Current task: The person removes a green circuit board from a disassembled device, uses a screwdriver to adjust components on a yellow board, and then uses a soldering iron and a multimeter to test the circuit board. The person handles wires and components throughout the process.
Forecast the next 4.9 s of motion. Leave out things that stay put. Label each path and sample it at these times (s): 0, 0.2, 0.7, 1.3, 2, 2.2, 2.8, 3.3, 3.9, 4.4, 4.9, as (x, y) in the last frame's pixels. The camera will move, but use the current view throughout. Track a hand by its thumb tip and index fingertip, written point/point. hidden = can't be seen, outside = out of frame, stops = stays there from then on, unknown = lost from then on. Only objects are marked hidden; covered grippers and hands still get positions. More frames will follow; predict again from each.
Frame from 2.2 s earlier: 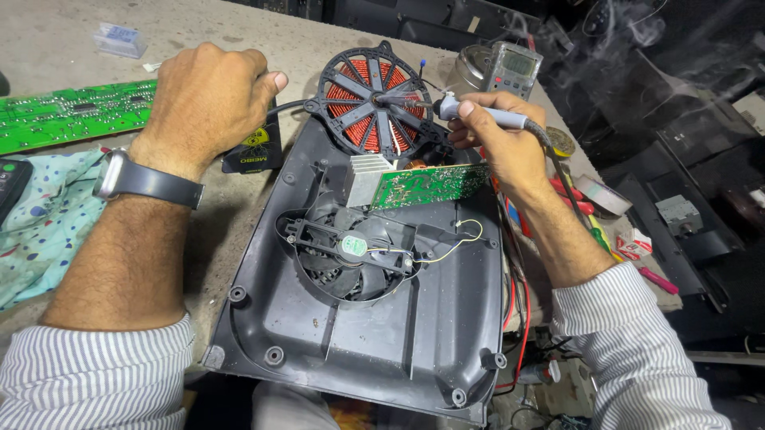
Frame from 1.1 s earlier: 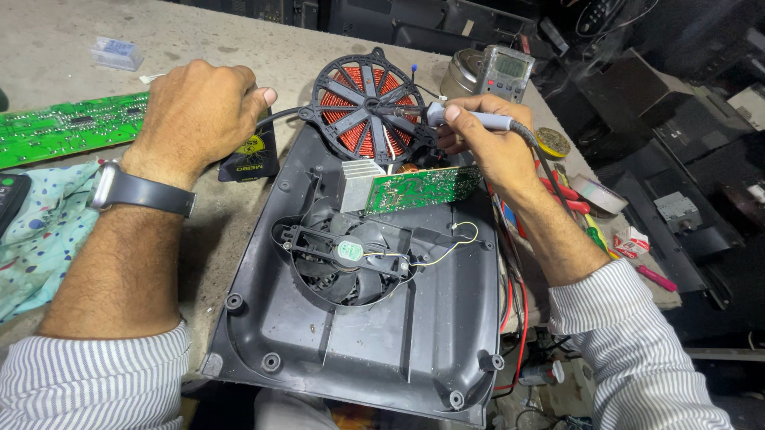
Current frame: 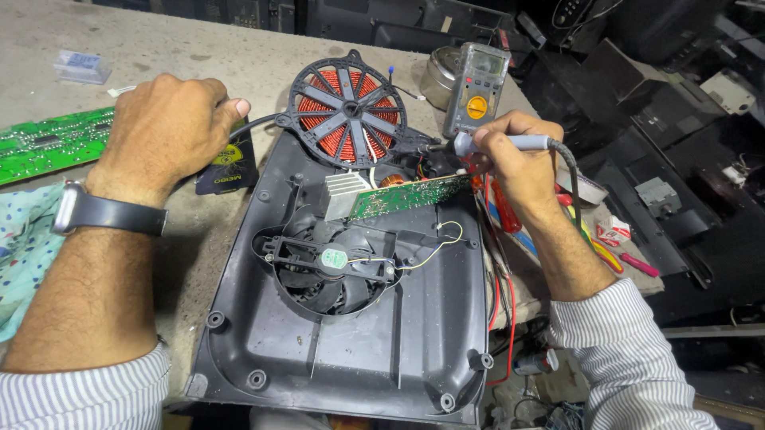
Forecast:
grey-handled soldering iron: (471, 143) (464, 147) (472, 170) (535, 171) (577, 132) (579, 131) (586, 132) (515, 190) (529, 195) (529, 224) (551, 219)
green circuit board with heatsink: (399, 197) (399, 197) (399, 197) (407, 197) (395, 151) (393, 167) (361, 131) (356, 130) (354, 134) (337, 137) (363, 139)
left hand: (245, 106)/(216, 111) (241, 107)/(212, 113) (272, 116)/(242, 132) (340, 229)/(322, 209) (333, 147)/(323, 125) (340, 165)/(314, 153) (284, 87)/(265, 106) (274, 96)/(264, 108) (282, 100)/(258, 119) (265, 107)/(246, 125) (385, 283)/(349, 219)
right hand: (484, 133)/(476, 141) (478, 140)/(472, 145) (487, 157)/(480, 160) (574, 164)/(563, 171) (627, 133)/(609, 136) (625, 126)/(608, 135) (630, 132)/(613, 139) (547, 179)/(538, 188) (562, 181)/(553, 191) (554, 222)/(554, 228) (570, 226)/(560, 220)

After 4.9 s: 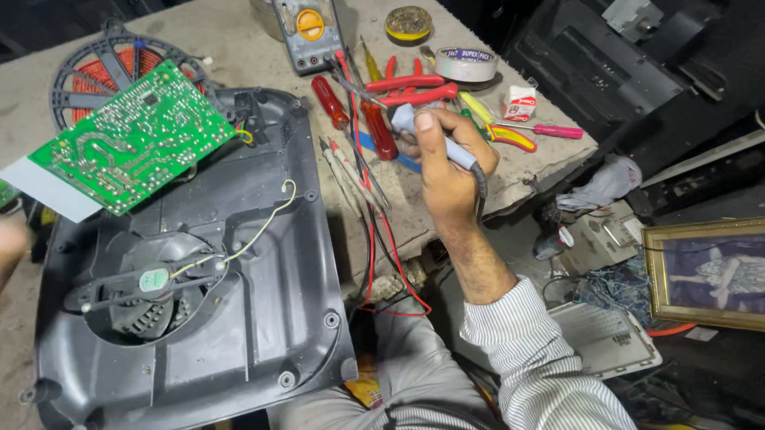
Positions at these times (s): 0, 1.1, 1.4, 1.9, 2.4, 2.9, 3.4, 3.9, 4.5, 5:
grey-handled soldering iron: (409, 119) (367, 215) (351, 214) (352, 215) (351, 217) (350, 219) (350, 220) (358, 211) (666, 254) (536, 198)
left hand: (166, 291)/(91, 242) (179, 392)/(183, 345) (187, 389)/(186, 348) (187, 388)/(189, 350) (180, 388)/(186, 350) (181, 386)/(184, 352) (181, 387)/(184, 351) (204, 386)/(194, 349) (293, 343)/(275, 316) (204, 394)/(158, 376)
right hand: (427, 120)/(424, 115) (366, 236)/(373, 212) (354, 232)/(356, 212) (355, 232)/(356, 216) (354, 235)/(353, 221) (354, 238)/(353, 221) (355, 239)/(354, 223) (363, 230)/(365, 211) (721, 263)/(695, 266) (560, 195)/(540, 199)

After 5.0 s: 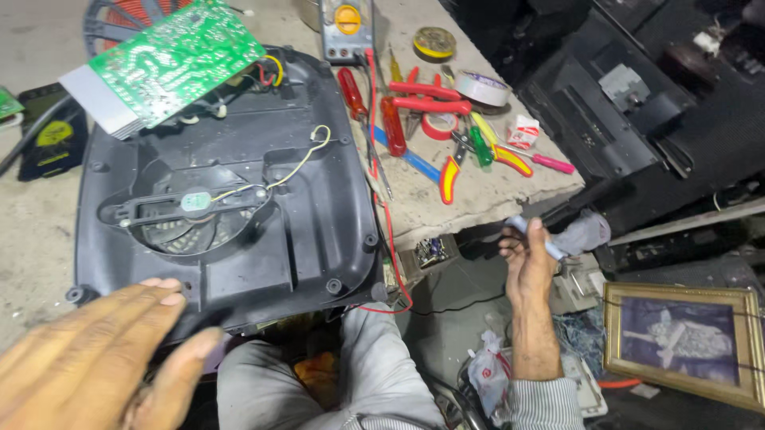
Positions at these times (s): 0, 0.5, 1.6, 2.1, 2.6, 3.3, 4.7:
grey multimeter with yellow dial: (348, 25) (348, 25) (348, 25) hidden hidden hidden (352, 43)
test probe with red lead: (367, 160) (367, 160) (367, 160) hidden hidden (443, 129) (415, 252)
test probe with black lead: hidden hidden hidden hidden hidden (443, 136) (423, 258)
right hand: (543, 228)/(525, 228) (484, 259)/(467, 261) outside/(402, 20) (471, 255)/(469, 247) (413, 288)/(404, 278) (496, 114)/(459, 132) (340, 64)/(403, 3)

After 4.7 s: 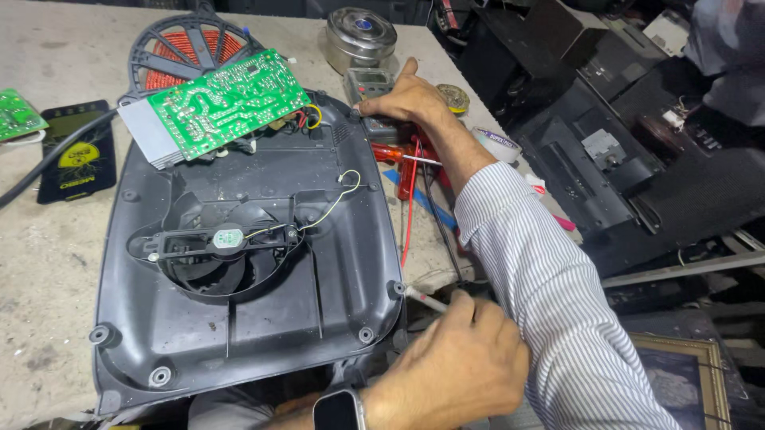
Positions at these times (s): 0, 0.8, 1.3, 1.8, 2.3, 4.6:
grey multimeter with yellow dial: (373, 93) (372, 84) (362, 26) stops
test probe with red lead: (428, 300) outside outside outside (419, 402) hidden
red-handled screwdriver: (399, 155) (399, 155) (441, 121) (444, 171) (448, 233) hidden
left hand: (487, 375)/(484, 355) outside/(394, 417) outside/(390, 412) outside/(318, 413) (429, 401)/(433, 368) outside
right hand: (361, 112)/(422, 64) (389, 103)/(406, 85) (433, 119)/(434, 94) unknown

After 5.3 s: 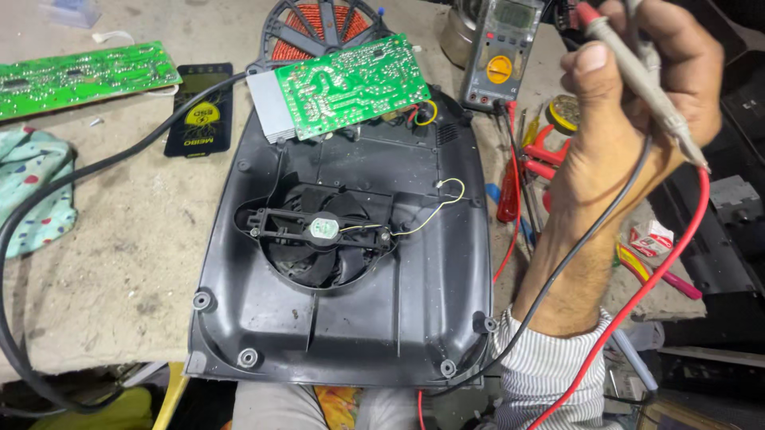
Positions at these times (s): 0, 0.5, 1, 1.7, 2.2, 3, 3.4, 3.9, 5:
test probe with red lead: (639, 81) (418, 34) outside (350, 58) (357, 64) (361, 74) (365, 80) (365, 89) (371, 99)
test probe with black lead: (642, 50) (463, 113) (568, 60) (483, 78) (468, 96) (466, 98) (460, 105) (452, 113) (455, 115)
right hand: (598, 48)/(645, 27) (403, 112)/(445, 71) (533, 43)/(533, 45) (480, 68)/(478, 70) (458, 92)/(457, 93) (455, 94)/(458, 92) (449, 103)/(452, 100) (444, 116)/(449, 111) (443, 115)/(448, 113)

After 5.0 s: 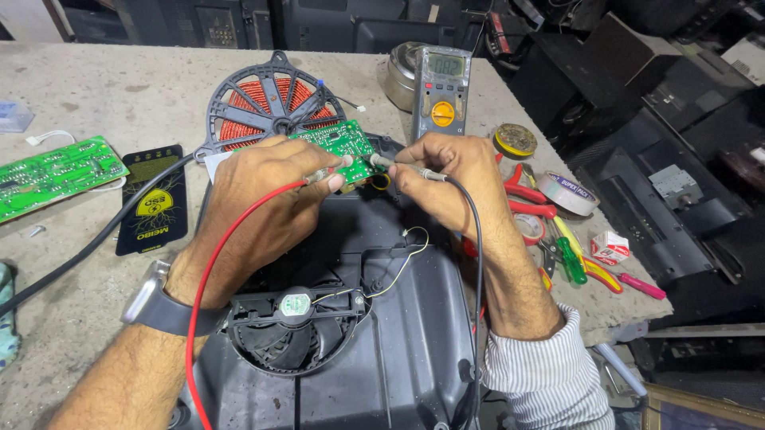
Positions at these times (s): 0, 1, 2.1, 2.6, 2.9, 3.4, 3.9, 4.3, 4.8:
test probe with red lead: (327, 171) (328, 173) (326, 172) (329, 176) (329, 178) (318, 156) (311, 150) (317, 147) (318, 144)
test probe with black lead: (409, 168) (402, 175) (405, 171) (404, 175) (398, 177) (578, 70) (496, 33) (476, 57) (480, 64)
left hand: (334, 185)/(332, 170) (330, 186)/(334, 168) (328, 186)/(334, 168) (334, 188)/(338, 169) (335, 188)/(335, 171) (328, 163)/(324, 141) (319, 154)/(317, 136) (318, 166)/(321, 140) (307, 163)/(319, 136)
right hand: (398, 171)/(403, 167) (391, 181)/(394, 172) (395, 177)/(398, 170) (391, 182)/(399, 174) (386, 183)/(395, 174) (584, 82)/(580, 65) (463, 81)/(477, 19) (449, 92)/(453, 53) (454, 90)/(460, 56)

